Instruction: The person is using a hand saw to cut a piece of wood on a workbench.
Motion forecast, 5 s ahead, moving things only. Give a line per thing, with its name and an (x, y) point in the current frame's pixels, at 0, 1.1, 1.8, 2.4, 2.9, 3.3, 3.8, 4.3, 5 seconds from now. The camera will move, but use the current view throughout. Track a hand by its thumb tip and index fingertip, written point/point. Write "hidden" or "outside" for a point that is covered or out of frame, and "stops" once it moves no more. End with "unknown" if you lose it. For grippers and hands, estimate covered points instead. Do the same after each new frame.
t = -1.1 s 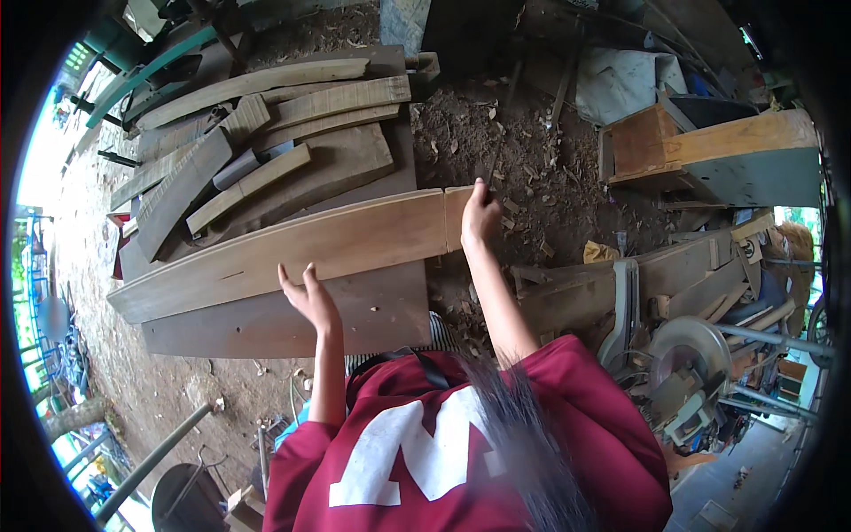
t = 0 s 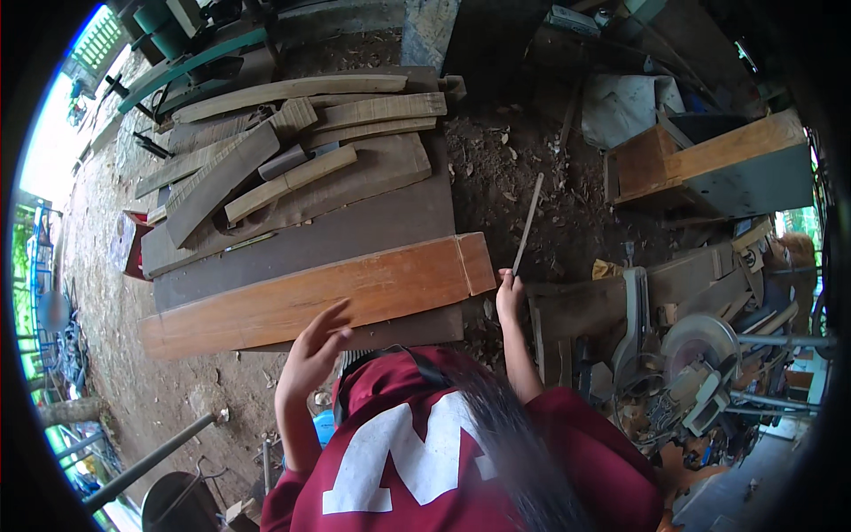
long reddish-brown wooden plank: (326, 295) (326, 295) (326, 295) (326, 295) (326, 295) (337, 290) (314, 252) (318, 269) (333, 258)
thin hand saw blade: (528, 223) (517, 212) (470, 259) (466, 258) (458, 260) (462, 258) (494, 191) (463, 199) (464, 202)
left hand: (348, 343)/(346, 318) outside (306, 312)/(336, 310) (324, 312)/(352, 306) (422, 312)/(428, 270) (417, 300)/(424, 269) (403, 234)/(410, 230) (406, 242)/(412, 242) (404, 257)/(413, 247)
right hand: (509, 269)/(500, 272) (500, 256)/(500, 259) (480, 313)/(475, 318) (473, 311)/(473, 318) (472, 315)/(474, 321) (482, 309)/(481, 317) (494, 261)/(490, 267) (468, 262)/(470, 269) (469, 271)/(473, 277)

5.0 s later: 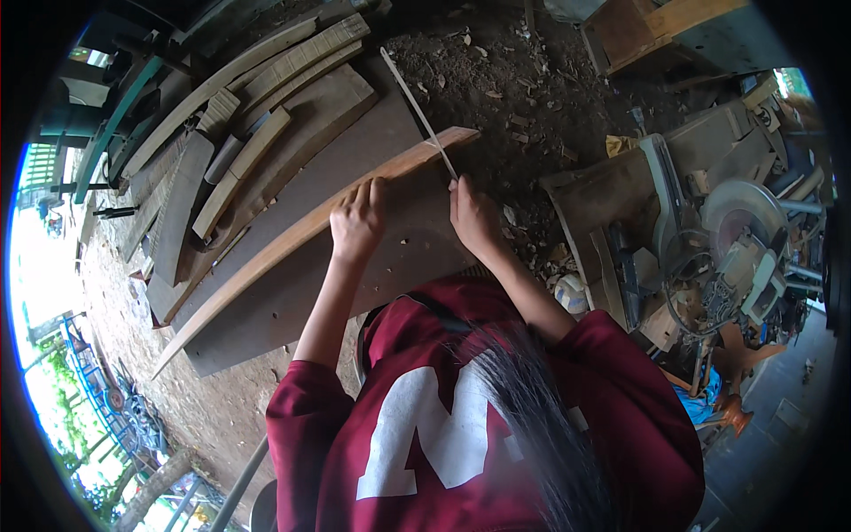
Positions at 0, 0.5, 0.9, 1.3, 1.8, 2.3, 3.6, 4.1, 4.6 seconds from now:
long reddish-brown wooden plank: (316, 223) (330, 238) (332, 239) (335, 237) (326, 242) (281, 273) stops
thin hand saw blade: (419, 113) (442, 149) (440, 163) (439, 164) (440, 167) (323, 192) hidden hidden hidden
metal try square: hidden hidden hidden hidden hidden hidden (263, 98) (222, 16) (326, 111)
thin pencil: (229, 247) (229, 247) (229, 247) (229, 247) (229, 247) (229, 247) (244, 236) (248, 236) hidden
left hand: (372, 197)/(377, 183) (402, 229)/(399, 208) (405, 235)/(408, 217) (409, 234)/(407, 219) (414, 231)/(408, 218) (338, 297)/(328, 285) (244, 249)/(237, 238) (243, 250)/(239, 241) (257, 247)/(249, 237)
right hand: (452, 186)/(459, 192) (467, 217)/(474, 222) (469, 224)/(475, 228) (469, 225)/(475, 228) (472, 224)/(477, 226) (375, 179)/(380, 175) (284, 39)/(291, 39) outside (440, 116)/(436, 113)

